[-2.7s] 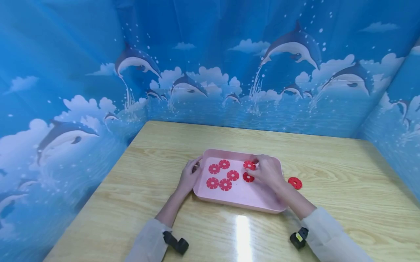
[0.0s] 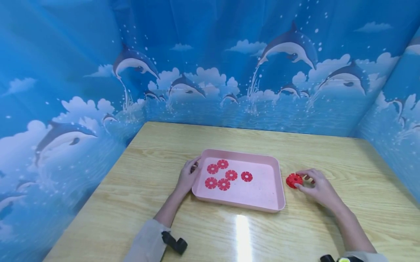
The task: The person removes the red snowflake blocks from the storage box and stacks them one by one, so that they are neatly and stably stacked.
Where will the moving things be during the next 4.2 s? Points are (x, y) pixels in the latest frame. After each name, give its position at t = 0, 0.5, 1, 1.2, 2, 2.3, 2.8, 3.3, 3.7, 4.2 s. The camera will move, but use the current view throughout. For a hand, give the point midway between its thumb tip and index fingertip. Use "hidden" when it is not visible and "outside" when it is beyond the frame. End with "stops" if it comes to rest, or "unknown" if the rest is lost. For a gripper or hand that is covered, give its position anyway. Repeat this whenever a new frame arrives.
right hand: (297, 180) (295, 182) (295, 182) (295, 182) (295, 181) (294, 182) (294, 182) (294, 176) (270, 174) (243, 173)

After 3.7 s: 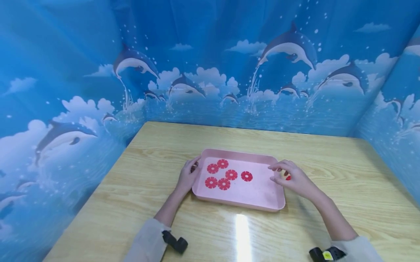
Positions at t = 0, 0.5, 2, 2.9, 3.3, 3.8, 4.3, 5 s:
red snowflake block: (231, 175) (231, 175) (232, 174) (247, 173) (261, 171) (276, 172) (288, 173) (296, 177)
right hand: (270, 174) (243, 173) (232, 175) (247, 174) (261, 172) (276, 174) (288, 174) (297, 178)

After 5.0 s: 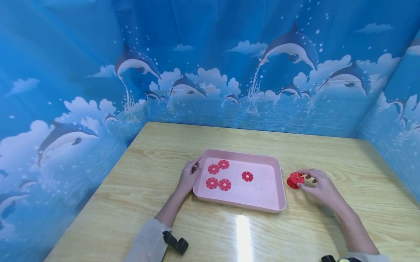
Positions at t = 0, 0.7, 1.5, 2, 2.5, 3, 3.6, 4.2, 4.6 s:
right hand: (298, 179) (298, 181) (297, 182) (295, 182) (295, 182) (295, 182) (297, 178) (272, 171) (243, 173)

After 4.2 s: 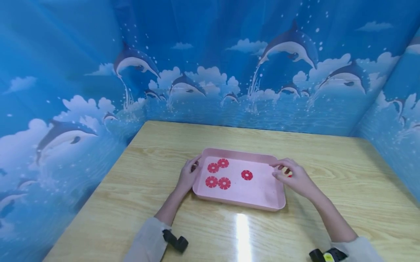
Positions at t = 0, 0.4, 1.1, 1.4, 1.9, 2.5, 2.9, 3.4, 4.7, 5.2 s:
red snowflake block: (224, 183) (224, 183) (224, 183) (224, 182) (224, 183) (236, 177) (246, 174) (263, 172) (294, 173) (297, 177)
right hand: (272, 170) (242, 172) (224, 183) (222, 185) (223, 184) (234, 179) (245, 176) (262, 174) (293, 173) (296, 176)

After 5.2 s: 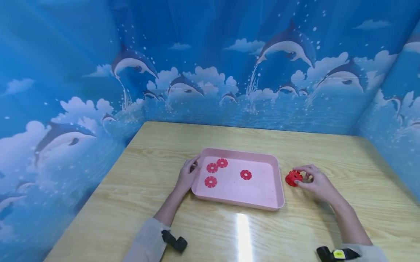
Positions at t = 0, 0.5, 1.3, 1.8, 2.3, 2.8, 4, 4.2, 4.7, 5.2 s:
right hand: (294, 176) (294, 178) (293, 178) (292, 179) (293, 178) (292, 178) (294, 175) (289, 173) (254, 168) (221, 174)

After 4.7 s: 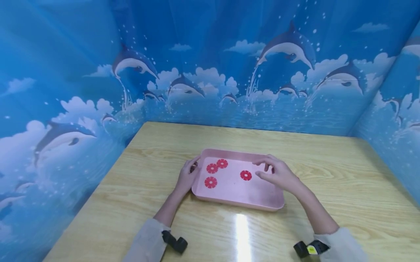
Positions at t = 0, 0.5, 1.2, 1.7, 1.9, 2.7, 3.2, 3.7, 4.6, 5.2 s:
red snowflake block: (211, 182) (211, 182) (210, 182) (210, 182) (211, 182) (214, 180) (225, 175) (241, 172) (274, 169) (290, 171)
right hand: (254, 169) (221, 174) (210, 183) (210, 183) (210, 183) (212, 182) (225, 177) (241, 174) (274, 171) (291, 172)

